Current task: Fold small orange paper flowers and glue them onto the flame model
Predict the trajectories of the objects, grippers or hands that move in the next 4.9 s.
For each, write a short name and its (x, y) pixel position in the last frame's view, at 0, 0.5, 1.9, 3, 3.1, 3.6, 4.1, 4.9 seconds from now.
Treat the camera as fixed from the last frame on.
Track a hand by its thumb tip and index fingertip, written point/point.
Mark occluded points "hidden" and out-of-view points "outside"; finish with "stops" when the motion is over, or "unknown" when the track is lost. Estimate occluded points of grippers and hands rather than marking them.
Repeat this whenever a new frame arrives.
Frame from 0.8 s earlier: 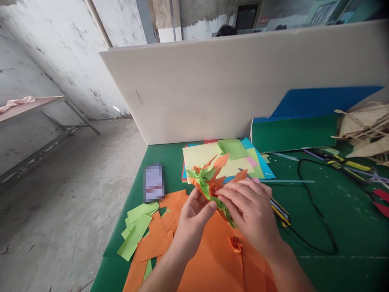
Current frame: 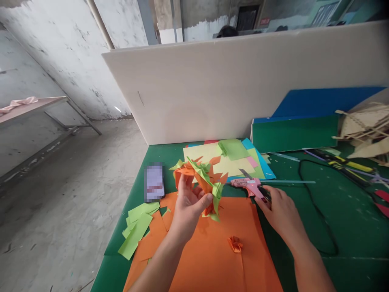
orange paper flame crown with green leaves: (201, 182) (211, 196) (206, 195) stops
pink hot glue gun: (251, 186) (254, 186) (242, 172) (248, 174) (250, 173) (285, 173) (289, 177) (295, 185)
left hand: (212, 193)/(192, 168) (204, 189)/(205, 177) (207, 194)/(197, 176) stops
right hand: (257, 195)/(263, 188) (259, 195)/(262, 192) (244, 186)/(257, 175) (249, 186)/(258, 175) (248, 186)/(259, 176) (288, 190)/(289, 182) unknown

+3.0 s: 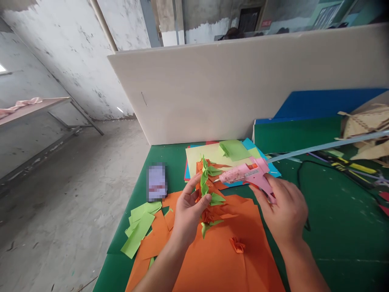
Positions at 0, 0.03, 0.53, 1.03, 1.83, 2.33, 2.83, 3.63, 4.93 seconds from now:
pink hot glue gun: (252, 173) (254, 172) (289, 173) (292, 177) (299, 184) stops
small orange paper flower: (238, 246) (238, 246) (238, 246) (238, 246) (238, 246) (229, 238) (228, 240) (212, 189) (207, 182)
left hand: (210, 193)/(199, 174) (210, 193)/(200, 174) (207, 192)/(197, 173) (208, 192)/(197, 174) (208, 194)/(198, 174) (208, 194)/(197, 174) (208, 194)/(196, 173) (214, 198)/(204, 178) (207, 183)/(197, 171)
right hand: (252, 186)/(261, 175) (251, 186)/(262, 176) (291, 190)/(291, 182) unknown

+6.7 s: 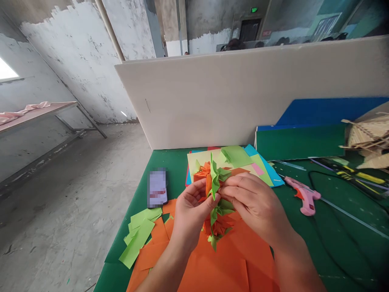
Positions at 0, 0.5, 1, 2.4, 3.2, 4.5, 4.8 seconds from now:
orange paper flame crown with green leaves: (215, 199) (217, 200) (215, 190) (164, 158) stops
yellow utility knife: (276, 216) (276, 216) (276, 216) (276, 216) (276, 216) (276, 216) (268, 198)
stack of yellow, blue and red paper: (232, 165) (232, 165) (232, 165) (232, 165) (232, 165) (232, 175) (230, 172)
left hand: (222, 195)/(213, 181) (222, 197)/(214, 183) (211, 183)/(205, 170) (146, 161)/(145, 160) (153, 172)/(152, 176) (218, 197)/(219, 191) (210, 180)/(211, 179)
right hand: (228, 191)/(220, 195) (226, 192)/(221, 197) (227, 193)/(221, 182) (244, 195)/(237, 181) (238, 190)/(231, 181) (236, 194)/(235, 189) (274, 204)/(274, 201)

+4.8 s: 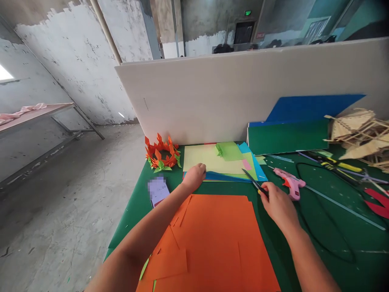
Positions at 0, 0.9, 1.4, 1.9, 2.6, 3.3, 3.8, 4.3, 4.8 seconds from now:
yellow utility knife: (258, 187) (271, 183) (280, 206) stops
stack of yellow, blue and red paper: (222, 162) (216, 165) (215, 164) (214, 163) (213, 163) (214, 158) stops
left hand: (205, 173)/(206, 172) (194, 172)/(200, 170) (207, 179)/(203, 176) (206, 180)/(203, 174) (203, 177)/(201, 174) (198, 163)/(198, 158) (195, 167)/(201, 170) (203, 172)/(202, 170) (201, 166)/(201, 168)
right hand: (263, 191)/(262, 188) (273, 191)/(273, 183) (232, 198)/(225, 192) (231, 193)/(226, 186) (234, 182)/(230, 174) (221, 176)/(217, 169) (214, 178)/(210, 173) (215, 164)/(215, 167) (214, 160)/(214, 163)

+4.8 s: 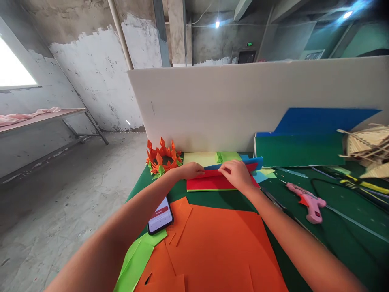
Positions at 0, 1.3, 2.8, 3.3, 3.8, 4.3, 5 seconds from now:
large lime green paper sheet: (213, 186) (213, 186) (232, 232) (234, 251) (231, 267) (230, 281) outside
left hand: (205, 174)/(205, 177) (206, 175)/(204, 177) (211, 206)/(220, 208) (220, 265)/(227, 239) (224, 276)/(225, 241) outside (185, 236)/(196, 224)
right hand: (220, 168)/(220, 171) (222, 170)/(222, 173) (252, 265)/(233, 257) (269, 290)/(244, 280) (273, 289)/(255, 291) (271, 291)/outside (276, 278)/outside

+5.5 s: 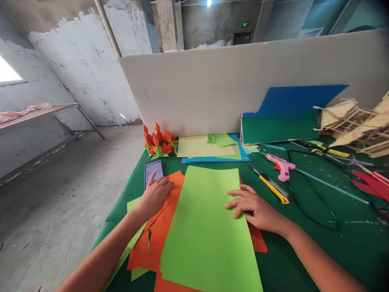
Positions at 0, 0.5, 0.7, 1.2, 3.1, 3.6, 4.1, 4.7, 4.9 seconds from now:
large lime green paper sheet: (210, 229) (211, 224) (214, 223) (218, 225) (228, 220) (231, 210) stops
large lime green paper sheet: (209, 232) (211, 219) hidden hidden (201, 224) stops
left hand: (160, 194)/(176, 189) (192, 202)/(199, 197) (196, 199)/(202, 194) (209, 192)/(208, 175) unknown
right hand: (245, 210)/(237, 221) (248, 211)/(238, 216) (248, 210)/(242, 217) (252, 210)/(244, 216) (245, 174)/(244, 179) (233, 186)/(232, 174) stops

